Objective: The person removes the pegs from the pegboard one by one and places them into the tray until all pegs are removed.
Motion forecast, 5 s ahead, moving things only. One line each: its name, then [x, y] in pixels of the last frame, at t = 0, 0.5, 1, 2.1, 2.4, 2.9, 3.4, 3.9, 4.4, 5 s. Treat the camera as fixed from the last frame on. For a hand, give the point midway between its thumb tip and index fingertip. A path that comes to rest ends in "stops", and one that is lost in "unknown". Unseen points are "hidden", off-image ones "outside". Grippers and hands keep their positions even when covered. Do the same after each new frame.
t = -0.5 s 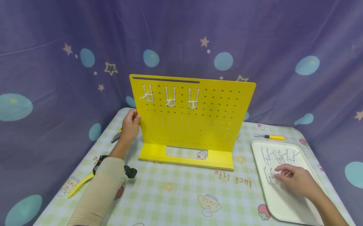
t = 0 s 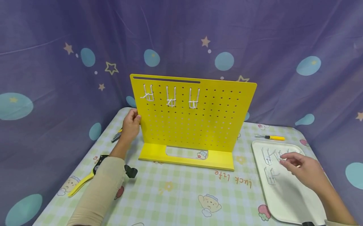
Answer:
white wire peg hook: [194, 100] [194, 100] [194, 100] [194, 100] [194, 100] [194, 100] [193, 100] [195, 101] [209, 111] [238, 120]
right hand: [276, 160] [255, 144] [228, 128] [192, 105] [188, 103] [187, 101] [188, 100] [190, 104] [204, 115] [232, 123]

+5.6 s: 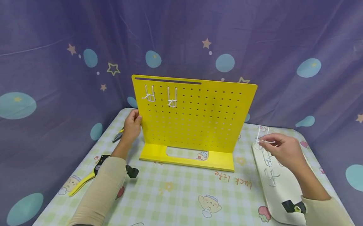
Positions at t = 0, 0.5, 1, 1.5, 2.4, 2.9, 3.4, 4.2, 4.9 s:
white wire peg hook: [261, 139] [284, 156] [288, 176] [285, 179] stops
right hand: [256, 142] [279, 158] [285, 177] [284, 177] [283, 150] [264, 138] [243, 124] [199, 111] [177, 107]

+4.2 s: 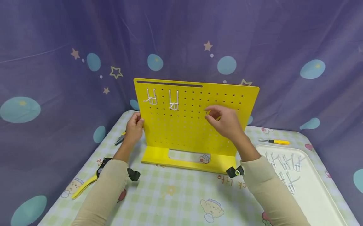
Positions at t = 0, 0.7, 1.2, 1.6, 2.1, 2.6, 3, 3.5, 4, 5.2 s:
white wire peg hook: [174, 102] [174, 102] [174, 101] [174, 101] [173, 101] [173, 100] [173, 102] [184, 110] [201, 123] [257, 145]
right hand: [201, 114] [178, 109] [169, 105] [169, 103] [169, 103] [169, 102] [169, 103] [179, 113] [196, 126] [252, 147]

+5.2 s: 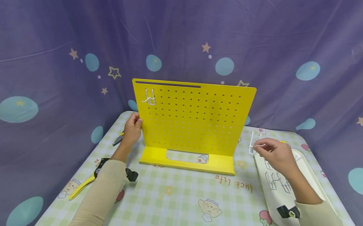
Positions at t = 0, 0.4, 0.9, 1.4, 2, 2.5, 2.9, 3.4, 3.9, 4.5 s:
white wire peg hook: [255, 144] [279, 154] [302, 166] [303, 182] [301, 186] stops
right hand: [250, 147] [274, 156] [298, 168] [301, 181] [307, 177] [302, 157] [281, 144] [252, 130] [228, 118] [195, 112]

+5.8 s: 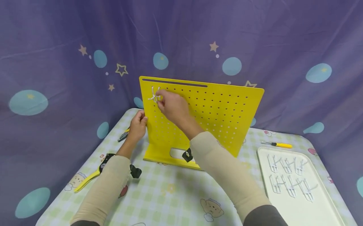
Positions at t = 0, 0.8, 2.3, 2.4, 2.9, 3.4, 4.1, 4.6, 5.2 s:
white wire peg hook: [155, 95] [156, 95] [158, 96] [159, 98] [174, 112] [208, 126] [253, 159] [279, 191] [283, 211]
right hand: [153, 97] [151, 95] [151, 97] [152, 99] [167, 113] [203, 127] [248, 160] [272, 190] [278, 209]

